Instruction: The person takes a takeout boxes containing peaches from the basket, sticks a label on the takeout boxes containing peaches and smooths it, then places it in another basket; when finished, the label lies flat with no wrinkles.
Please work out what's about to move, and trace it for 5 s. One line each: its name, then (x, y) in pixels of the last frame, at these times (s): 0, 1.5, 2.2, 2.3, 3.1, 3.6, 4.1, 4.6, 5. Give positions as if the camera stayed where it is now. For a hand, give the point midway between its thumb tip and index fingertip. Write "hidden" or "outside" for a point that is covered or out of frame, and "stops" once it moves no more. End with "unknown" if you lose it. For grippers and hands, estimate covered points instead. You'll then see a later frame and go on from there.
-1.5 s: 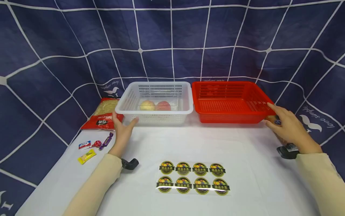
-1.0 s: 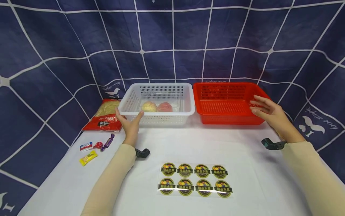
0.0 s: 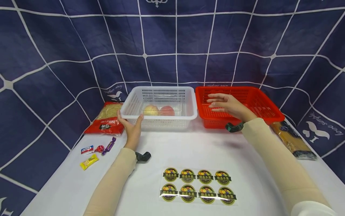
clear plastic takeout box of peaches: (161, 107) (161, 107) (161, 106) (161, 106) (172, 101) (179, 96) (190, 95) (193, 105) (197, 120)
right hand: (210, 100) (177, 98) (173, 106) (172, 105) (184, 87) (197, 84) (210, 88) (216, 97) (220, 112)

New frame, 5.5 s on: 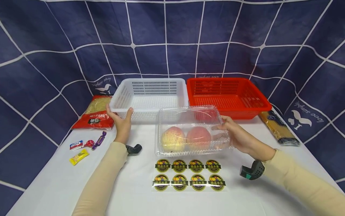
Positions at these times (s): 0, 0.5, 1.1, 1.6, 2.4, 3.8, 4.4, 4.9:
round black and gold fruit label: (163, 166) (163, 166) (163, 166) (163, 166) (163, 166) (172, 167) (178, 171) (192, 131)
left hand: (115, 105) (114, 105) (115, 104) (144, 109) (150, 160) (157, 165) (156, 156) (155, 128)
right hand: (216, 123) (213, 130) (216, 123) (211, 127) (172, 171) (167, 173) (174, 172) (184, 130)

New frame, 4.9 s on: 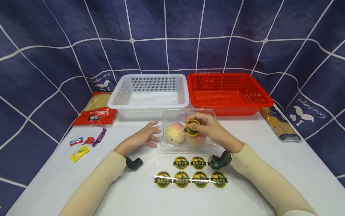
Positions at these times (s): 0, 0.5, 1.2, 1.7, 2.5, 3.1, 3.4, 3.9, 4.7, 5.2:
clear plastic takeout box of peaches: (191, 129) (191, 129) (192, 130) (192, 130) (193, 129) (191, 130) (191, 131) (187, 133) (185, 104) (207, 84)
round black and gold fruit label: (192, 128) (191, 116) (190, 119) (190, 121) (190, 121) (188, 123) (188, 123) (184, 124) (182, 94) (203, 73)
left hand: (155, 126) (162, 121) (163, 123) (164, 123) (164, 124) (160, 125) (161, 125) (158, 125) (154, 98) (178, 79)
right hand: (185, 127) (187, 115) (186, 118) (189, 117) (226, 95) (274, 90) (276, 96) (270, 100) stops

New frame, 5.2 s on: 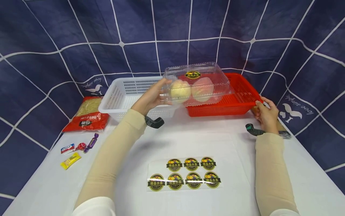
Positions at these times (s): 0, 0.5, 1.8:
clear plastic takeout box of peaches: (196, 85) (210, 84) (216, 94)
round black and gold fruit label: (193, 74) (209, 77) (213, 89)
left hand: (168, 81) (191, 80) (197, 84)

